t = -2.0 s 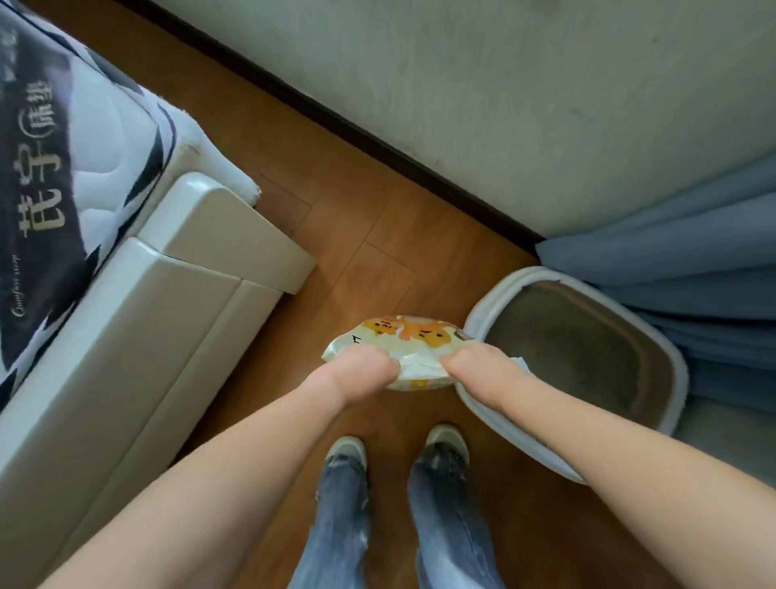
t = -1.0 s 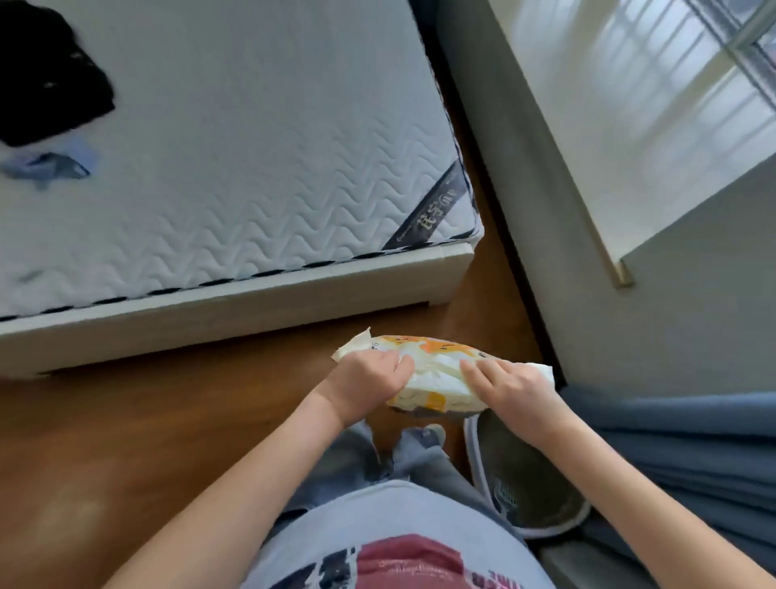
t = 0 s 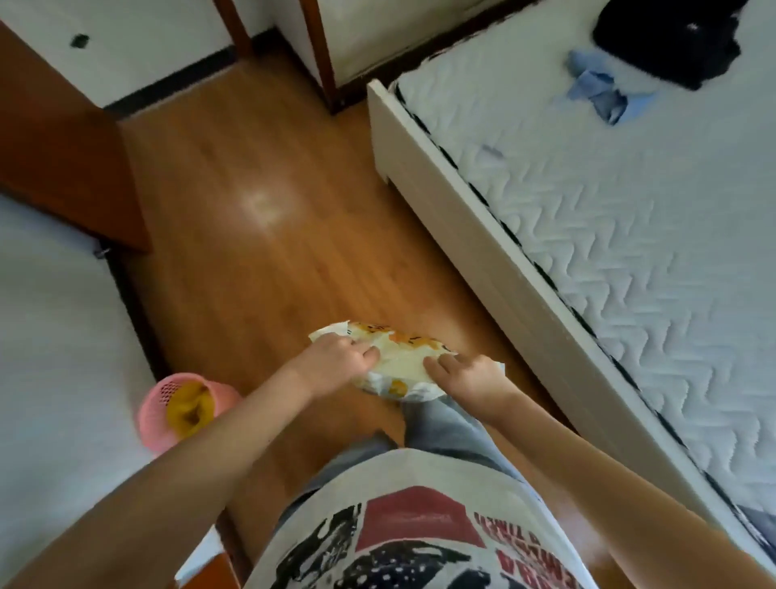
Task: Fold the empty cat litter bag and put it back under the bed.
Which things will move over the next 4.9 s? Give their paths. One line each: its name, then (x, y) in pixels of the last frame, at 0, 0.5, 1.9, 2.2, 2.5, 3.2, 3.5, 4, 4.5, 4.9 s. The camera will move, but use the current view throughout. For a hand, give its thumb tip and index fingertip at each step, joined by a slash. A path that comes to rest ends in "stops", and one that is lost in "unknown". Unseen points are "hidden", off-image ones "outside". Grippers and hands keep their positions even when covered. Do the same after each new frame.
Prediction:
white and orange cat litter bag: (403, 362) (327, 212) outside outside outside outside outside outside outside outside
left hand: (320, 376)/(351, 363) (256, 246)/(278, 228) outside outside outside outside outside outside outside outside
right hand: (466, 393)/(446, 370) (390, 213)/(364, 197) outside outside outside outside outside outside outside outside

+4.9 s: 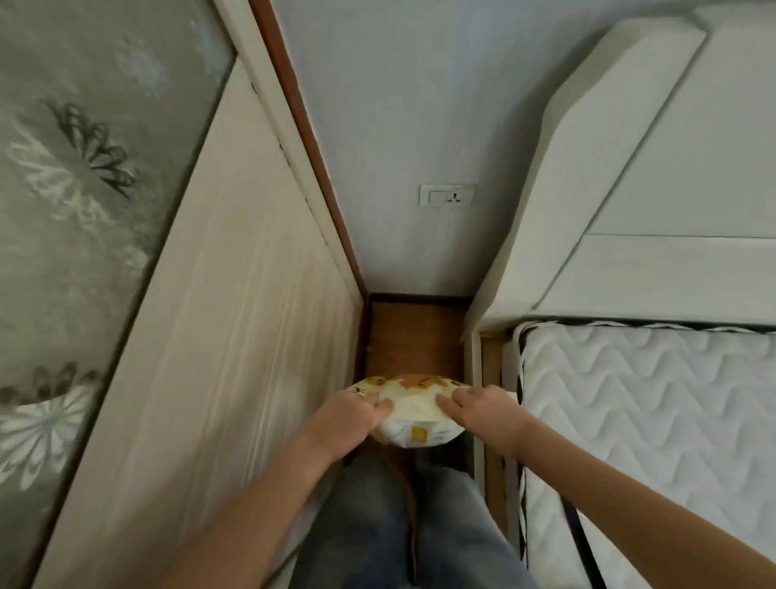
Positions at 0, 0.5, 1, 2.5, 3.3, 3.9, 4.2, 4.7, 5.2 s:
white and orange cat litter bag: (415, 409) (405, 295) (405, 286) (397, 288) (398, 283) (399, 294) (399, 284) (400, 283) (393, 286)
left hand: (345, 445)/(370, 423) (381, 311)/(394, 305) (382, 293)/(391, 291) (381, 286)/(376, 291) (398, 301)/(396, 292) (381, 325)/(366, 320) (366, 282)/(368, 285) (384, 290)/(390, 276) (384, 294)/(384, 279)
right hand: (469, 415)/(440, 388) (440, 312)/(421, 297) (427, 295)/(417, 286) (424, 296)/(423, 298) (410, 292)/(413, 278) (443, 310)/(441, 308) (450, 285)/(446, 288) (450, 308)/(440, 299) (411, 299)/(409, 267)

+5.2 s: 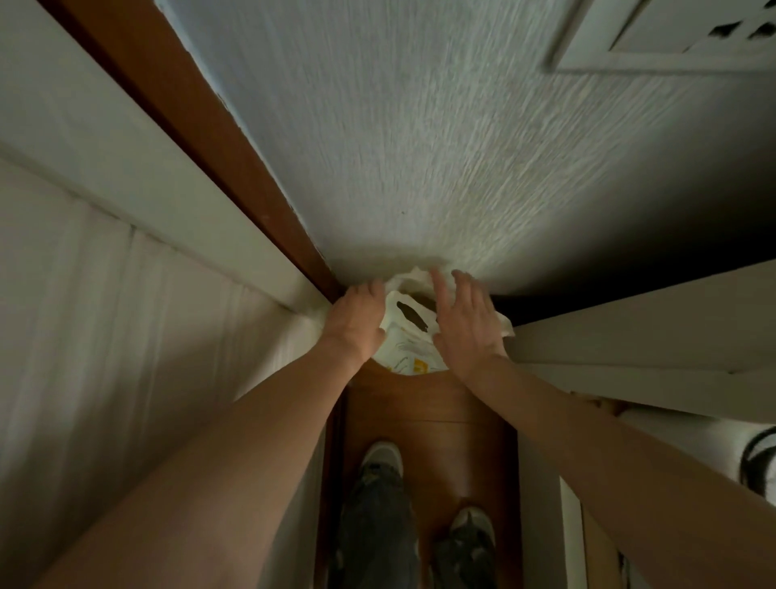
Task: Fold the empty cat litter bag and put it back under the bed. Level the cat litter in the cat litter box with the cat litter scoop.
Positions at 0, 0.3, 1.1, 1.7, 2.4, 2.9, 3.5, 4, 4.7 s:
left hand: (381, 322)/(380, 290) (361, 332)/(367, 336) (342, 288)/(354, 287) (387, 292)/(388, 249) unknown
right hand: (441, 333)/(440, 266) (476, 343)/(467, 336) (465, 291)/(459, 292) (440, 299)/(441, 268) unknown

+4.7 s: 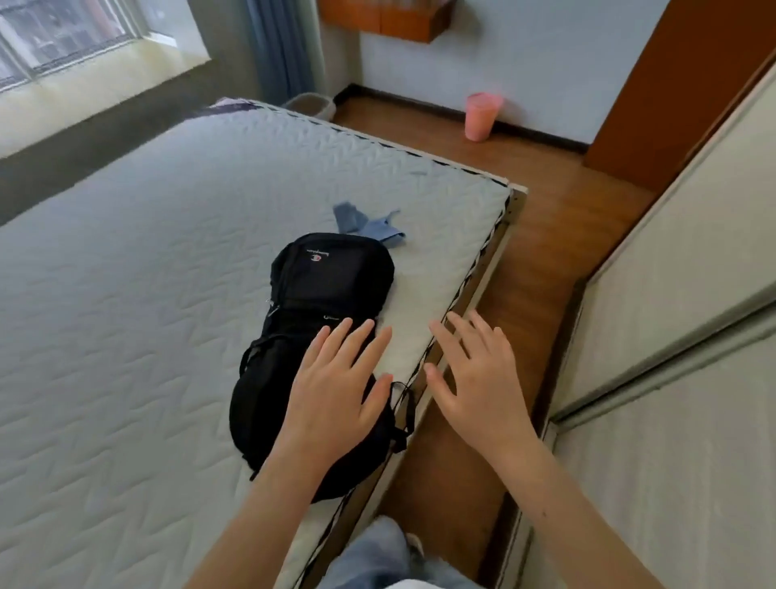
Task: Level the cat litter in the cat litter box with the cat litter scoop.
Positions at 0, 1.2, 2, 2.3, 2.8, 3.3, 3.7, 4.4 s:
left hand: (388, 370)/(385, 331) (591, 149)/(587, 148) (632, 82)/(631, 83) (613, 43)/(611, 43) (606, 11)/(598, 12) outside/(538, 0) outside outside
right hand: (432, 363)/(437, 325) (630, 157)/(645, 141) (659, 89)/(672, 79) (641, 46)/(649, 36) (625, 10)/(623, 5) outside outside outside

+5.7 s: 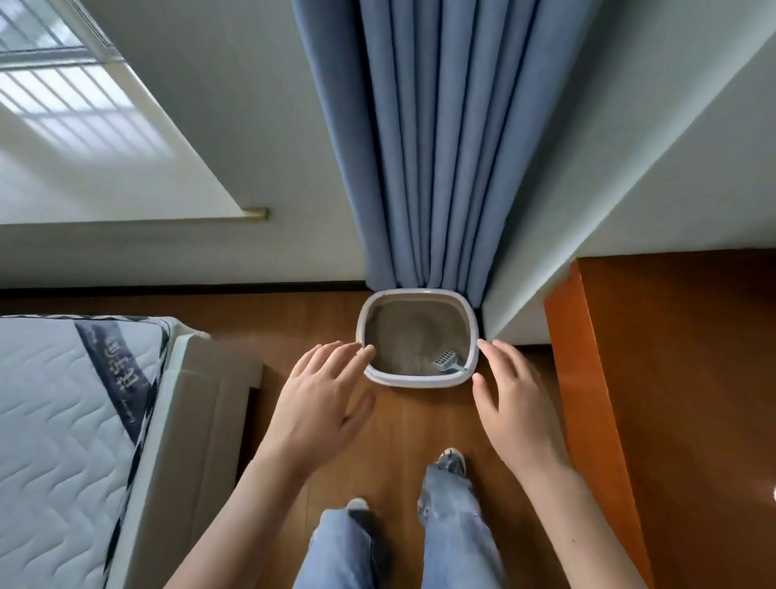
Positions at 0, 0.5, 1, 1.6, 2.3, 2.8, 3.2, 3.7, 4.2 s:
light blue slotted litter scoop: (447, 362) (447, 362) (447, 362) (447, 362) (433, 334) (418, 336) (430, 333) (425, 337) (423, 336)
left hand: (370, 388)/(368, 353) (393, 318)/(395, 298) (401, 331)/(403, 322) (394, 336)/(395, 328) (390, 336)/(392, 329) stops
right hand: (478, 377)/(481, 343) (446, 325)/(449, 307) (428, 325)/(425, 314) (436, 348)/(440, 346) (442, 334)/(441, 331) (426, 338)/(426, 338) (437, 331)/(439, 332) (434, 338)/(434, 341) (432, 331)/(435, 338)

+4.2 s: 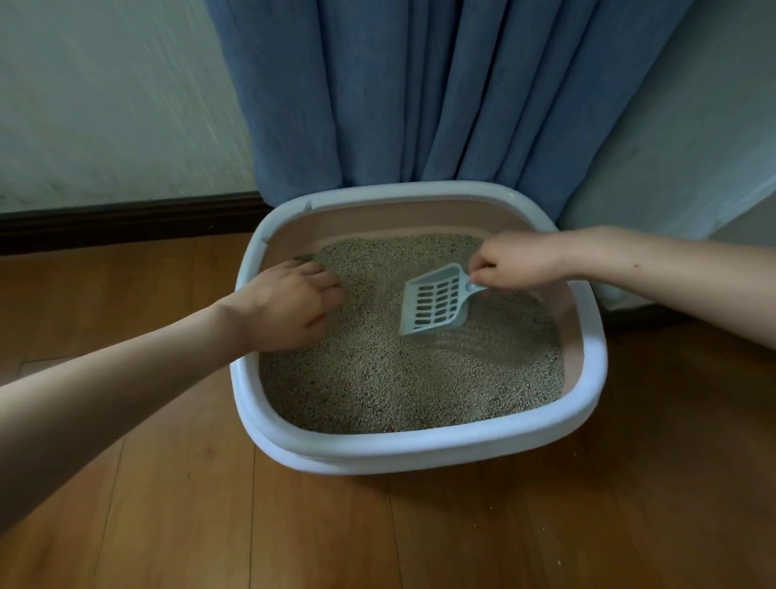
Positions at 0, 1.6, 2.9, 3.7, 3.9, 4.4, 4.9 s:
light blue slotted litter scoop: (440, 299) (417, 304) (490, 303) (469, 253) (477, 281) (473, 242) (426, 278)
left hand: (326, 315)/(335, 301) (315, 317)/(333, 298) (343, 312)/(363, 293) (322, 324)/(334, 311) (324, 323)/(335, 309) (321, 324)/(328, 316) (318, 320)/(326, 311)
right hand: (467, 279)/(483, 296) (424, 270)/(430, 269) (506, 280)/(528, 281) (490, 214)/(498, 225) (476, 243)/(494, 230) (488, 201)/(491, 211) (431, 244)/(440, 235)

